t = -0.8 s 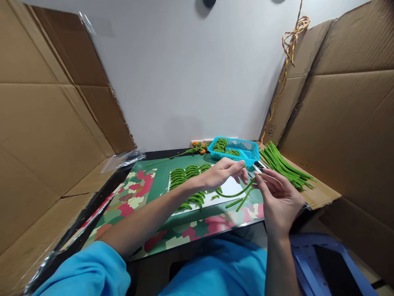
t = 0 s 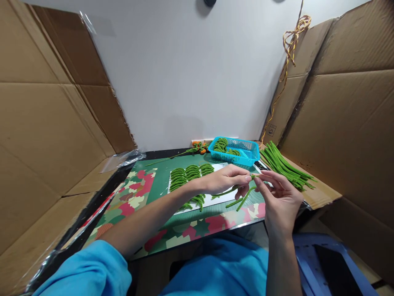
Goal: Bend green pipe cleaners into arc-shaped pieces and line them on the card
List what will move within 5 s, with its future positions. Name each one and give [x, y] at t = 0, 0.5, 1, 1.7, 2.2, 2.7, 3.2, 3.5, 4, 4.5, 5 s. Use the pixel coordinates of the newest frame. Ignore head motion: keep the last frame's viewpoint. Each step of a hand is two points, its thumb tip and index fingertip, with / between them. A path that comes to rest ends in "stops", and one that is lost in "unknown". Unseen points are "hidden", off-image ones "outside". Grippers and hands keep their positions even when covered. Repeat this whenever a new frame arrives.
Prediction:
long green pipe cleaner: [234, 189] [231, 193] [228, 193] [238, 199] [236, 190] [240, 189] [254, 182] [256, 182] [245, 190] [253, 184] [257, 183]
left hand: [257, 179]/[247, 195] [258, 182]/[241, 194] [257, 186]/[240, 197] [261, 200]/[245, 216] [258, 179]/[258, 189] [258, 182]/[251, 198] [258, 186]/[260, 201] [258, 187]/[261, 203] [259, 181]/[258, 204] [260, 180]/[239, 191] [259, 174]/[243, 194]
right hand: [254, 179]/[261, 173] [254, 180]/[257, 176] [251, 187]/[254, 185] [250, 198]/[255, 195] [261, 183]/[262, 182] [261, 181]/[261, 180] [260, 181]/[261, 181] [258, 181]/[258, 180] [260, 179]/[259, 186] [275, 178]/[273, 186] [278, 178]/[276, 187]

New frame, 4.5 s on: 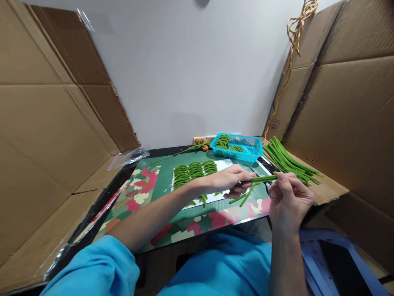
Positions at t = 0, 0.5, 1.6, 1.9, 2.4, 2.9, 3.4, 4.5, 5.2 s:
long green pipe cleaner: [255, 179] [259, 179] [267, 173] [268, 173] [266, 170] stops
left hand: [262, 175]/[241, 187] [261, 170]/[245, 189] [254, 161]/[234, 174] [252, 165]/[236, 175] [253, 157]/[237, 169] [244, 161]/[234, 169] [243, 160]/[232, 165] [245, 158]/[234, 166] [247, 152]/[235, 163]
right hand: [278, 173]/[276, 182] [281, 173]/[279, 182] [292, 174]/[292, 185] [292, 174]/[291, 184] stops

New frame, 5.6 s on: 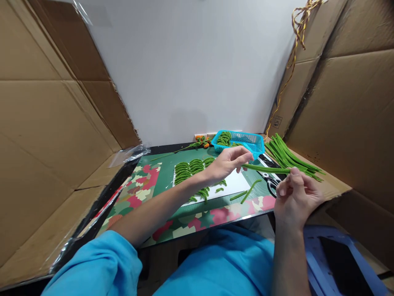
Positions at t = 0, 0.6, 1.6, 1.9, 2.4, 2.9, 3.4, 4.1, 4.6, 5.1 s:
long green pipe cleaner: [265, 169] [254, 158] [253, 158] [254, 159] [254, 159] [250, 161] [250, 163] [250, 164] [250, 165] [256, 168]
left hand: [259, 157]/[253, 162] [250, 148]/[244, 151] [252, 150]/[247, 154] [253, 150]/[246, 154] [250, 146]/[246, 151] [247, 159]/[246, 159] [252, 160]/[245, 160] [250, 159]/[243, 161] [250, 161]/[243, 164] [258, 164]/[249, 167]
right hand: [291, 170]/[291, 177] [274, 168]/[273, 175] [271, 168]/[272, 170] [267, 168]/[272, 162] [265, 169]/[266, 167] [264, 169]/[265, 167] [262, 170]/[263, 168] [260, 174]/[260, 168] [260, 174]/[256, 169] [263, 172]/[259, 171]

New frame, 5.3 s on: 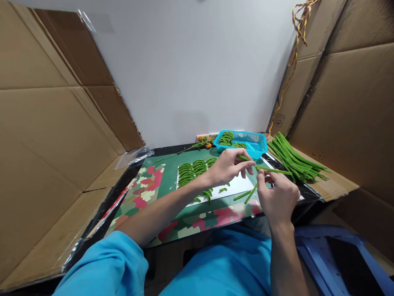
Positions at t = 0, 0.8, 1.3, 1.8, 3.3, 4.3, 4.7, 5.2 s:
long green pipe cleaner: [259, 167] [258, 168] [256, 167] [255, 166] [254, 168] [253, 169] [256, 170] [258, 176]
left hand: [262, 164]/[252, 167] [261, 170]/[254, 169] [263, 168]/[252, 166] [259, 170]/[249, 167] [263, 168]/[253, 169] [257, 172]/[255, 171] [258, 172]/[258, 173] [253, 177]/[252, 184]
right hand: [261, 171]/[259, 174] [255, 172]/[252, 175] [257, 172]/[253, 172] [255, 175]/[251, 172] [258, 172]/[261, 165] [257, 175]/[254, 170] [260, 174]/[254, 171] [257, 174]/[254, 180]

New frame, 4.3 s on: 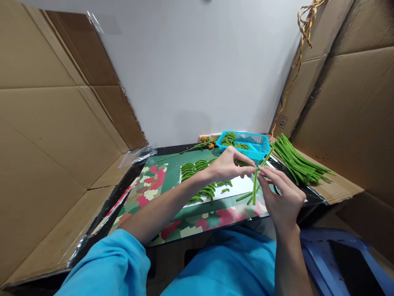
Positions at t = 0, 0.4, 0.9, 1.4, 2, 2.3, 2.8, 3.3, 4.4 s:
long green pipe cleaner: [257, 169] [259, 171] [261, 177] [260, 164] [258, 175] [258, 176] [258, 174] [261, 173] [278, 168]
left hand: [261, 173]/[259, 172] [262, 173]/[262, 174] [257, 177]/[256, 185] [262, 165]/[258, 169] [262, 176]/[261, 179] [260, 176]/[260, 181] [252, 176]/[247, 187] [261, 175]/[258, 177] [265, 166]/[258, 167]
right hand: [260, 176]/[258, 170] [264, 175]/[257, 172] [261, 174]/[257, 180] [267, 173]/[263, 166] [265, 179]/[258, 174] [263, 178]/[256, 175] [258, 175]/[256, 184] [262, 171]/[263, 181] [278, 167]/[277, 166]

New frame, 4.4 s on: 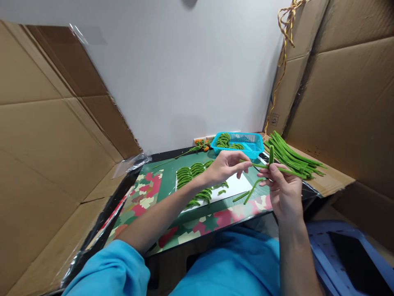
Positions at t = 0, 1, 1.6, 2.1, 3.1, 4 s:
long green pipe cleaner: [270, 167] [255, 175] [252, 175] [255, 171] [253, 174] [250, 170]
left hand: [256, 167]/[251, 167] [260, 173]/[255, 178] [259, 174]/[259, 177] [261, 179]/[259, 181] [262, 183]/[259, 180] [260, 168]/[255, 173]
right hand: [269, 166]/[269, 165] [244, 180]/[246, 182] [254, 174]/[258, 184] [262, 168]/[262, 167] [257, 169]/[258, 169] [260, 167]/[262, 165]

